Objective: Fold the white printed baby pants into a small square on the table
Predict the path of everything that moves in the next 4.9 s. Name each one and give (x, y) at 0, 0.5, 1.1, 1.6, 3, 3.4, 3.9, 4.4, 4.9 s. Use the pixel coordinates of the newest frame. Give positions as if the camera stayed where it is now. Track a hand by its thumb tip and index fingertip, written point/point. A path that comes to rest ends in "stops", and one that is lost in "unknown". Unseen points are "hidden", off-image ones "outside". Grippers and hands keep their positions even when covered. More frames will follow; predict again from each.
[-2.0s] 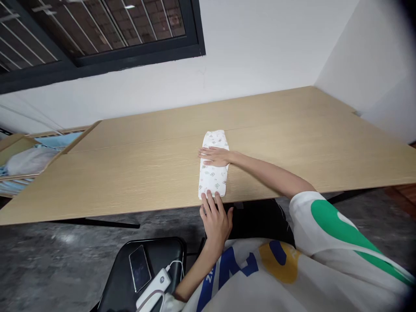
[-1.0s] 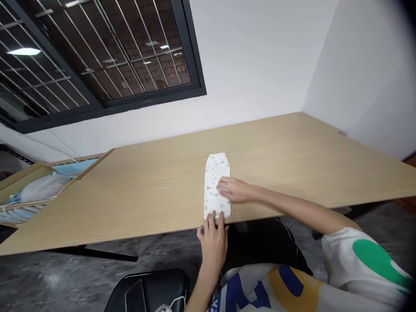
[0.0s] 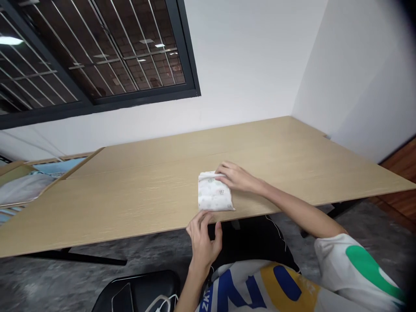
left hand: (214, 223)/(213, 216) (220, 218)/(218, 205) (223, 222)/(218, 209) (222, 221)/(219, 206) (210, 199)/(206, 192) (211, 201)/(216, 187) (211, 199)/(212, 190) (224, 205)/(217, 192) (212, 199)/(214, 192)
right hand: (217, 178)/(216, 178) (212, 177)/(209, 172) (208, 205)/(200, 195) (211, 183)/(205, 174) (225, 186)/(224, 182) (218, 200)/(213, 187) (228, 202)/(224, 184) (230, 206)/(224, 188) (230, 191)/(225, 188)

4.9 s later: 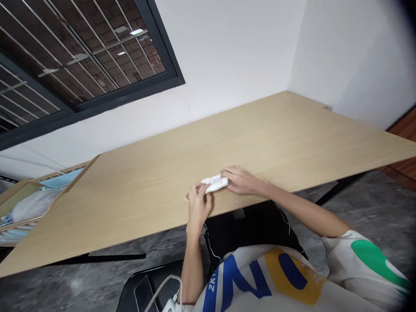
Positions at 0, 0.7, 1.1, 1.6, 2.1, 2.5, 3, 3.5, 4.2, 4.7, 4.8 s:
white printed baby pants: (215, 183) (216, 179) (213, 180) (213, 178) (215, 180) (222, 180) (335, 214) (373, 219) (332, 215) (243, 208) (234, 204)
left hand: (209, 193)/(211, 185) (227, 194)/(221, 184) (228, 196)/(223, 187) (226, 195)/(221, 185) (211, 184)/(207, 189) (214, 183)/(216, 187) (308, 209)/(309, 199) (394, 251)/(384, 225) (309, 195)/(302, 190) (186, 178)/(185, 174) (174, 182)/(175, 180)
right hand: (226, 182)/(221, 180) (208, 170)/(203, 159) (209, 182)/(205, 170) (211, 179)/(209, 166) (210, 176)/(207, 165) (221, 171)/(220, 168) (338, 185)/(344, 181) (376, 189)/(382, 183) (358, 199)/(358, 183) (310, 187)/(304, 186) (297, 179)/(281, 180)

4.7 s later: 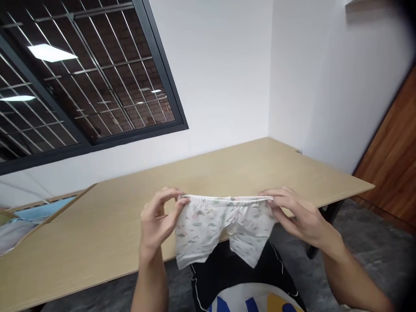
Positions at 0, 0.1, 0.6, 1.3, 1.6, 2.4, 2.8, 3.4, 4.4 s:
white printed baby pants: (225, 224) (219, 221) (216, 207) (213, 203) (216, 208) (211, 203) (200, 208) (197, 212) (198, 207)
left hand: (185, 200)/(185, 197) (175, 203)/(177, 201) (181, 188)/(188, 189) (200, 188)/(197, 183) (224, 192)/(219, 195) (235, 218)/(235, 230) (194, 232)/(195, 247) (179, 243)/(180, 255) (211, 250)/(205, 236)
right hand: (273, 209)/(264, 205) (263, 202)/(251, 202) (225, 176)/(223, 179) (223, 176)/(218, 178) (222, 173)/(219, 172) (215, 171)/(215, 169) (200, 175)/(199, 172) (190, 183)/(189, 179) (187, 233)/(179, 226)

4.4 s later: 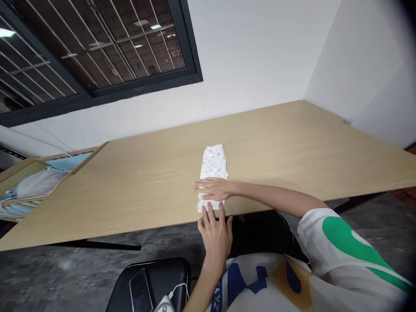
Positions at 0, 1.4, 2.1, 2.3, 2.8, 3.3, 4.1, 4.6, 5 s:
white printed baby pants: (213, 175) (217, 183) (224, 193) (221, 189) (220, 181) (223, 183) (223, 183) (223, 183) (223, 189)
left hand: (227, 217)/(221, 204) (212, 221)/(222, 212) (207, 231)/(207, 228) (220, 220)/(218, 211) (232, 209)/(226, 195) (236, 211)/(226, 200) (238, 211)/(231, 195) (237, 211)/(231, 196) (232, 212)/(224, 207)
right hand: (202, 199)/(193, 191) (223, 207)/(217, 199) (229, 213)/(227, 212) (223, 177)/(221, 176) (220, 164)/(220, 164) (207, 213)/(195, 203) (210, 185)/(204, 175) (213, 179)/(207, 169) (234, 210)/(229, 202)

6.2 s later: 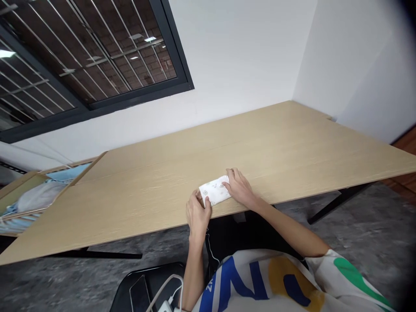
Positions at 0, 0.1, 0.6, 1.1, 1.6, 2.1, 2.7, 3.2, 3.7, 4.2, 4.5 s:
white printed baby pants: (215, 191) (214, 191) (216, 192) (216, 191) (216, 190) (215, 186) (219, 187) (218, 187) (218, 186) (220, 187) (227, 188)
left hand: (205, 198)/(198, 190) (205, 198)/(200, 187) (207, 200)/(212, 185) (207, 200)/(210, 185) (215, 198)/(211, 188) (208, 195)/(209, 188) (220, 199)/(214, 190) (233, 206)/(227, 194) (232, 206)/(226, 193) (213, 196)/(209, 196) (222, 195)/(221, 194)
right hand: (224, 182)/(224, 172) (224, 182)/(219, 173) (216, 195)/(211, 182) (217, 195)/(214, 180) (224, 207)/(216, 184) (225, 185)/(217, 180) (213, 170)/(211, 163) (214, 189)/(210, 175) (216, 187)/(210, 176) (220, 177)/(218, 174) (228, 179)/(226, 177)

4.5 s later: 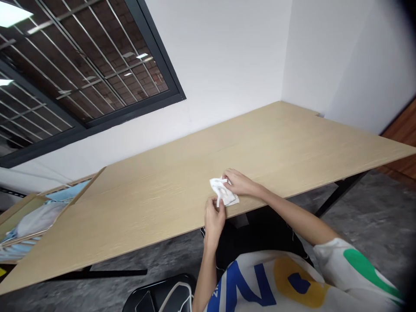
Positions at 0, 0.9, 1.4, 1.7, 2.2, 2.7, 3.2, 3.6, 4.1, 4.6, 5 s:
white printed baby pants: (224, 192) (404, 229) (353, 219) (330, 215) (244, 206) (224, 188) (223, 185) (224, 183) (226, 182) (223, 181) (222, 181)
left hand: (221, 200)/(220, 199) outside (353, 197)/(352, 192) (294, 180)/(301, 180) (196, 175)/(196, 172) (183, 163)/(185, 166) (191, 162)/(192, 165) (201, 162)/(198, 160) (218, 158)/(216, 159) (269, 200)/(260, 203) (257, 195)/(255, 205)

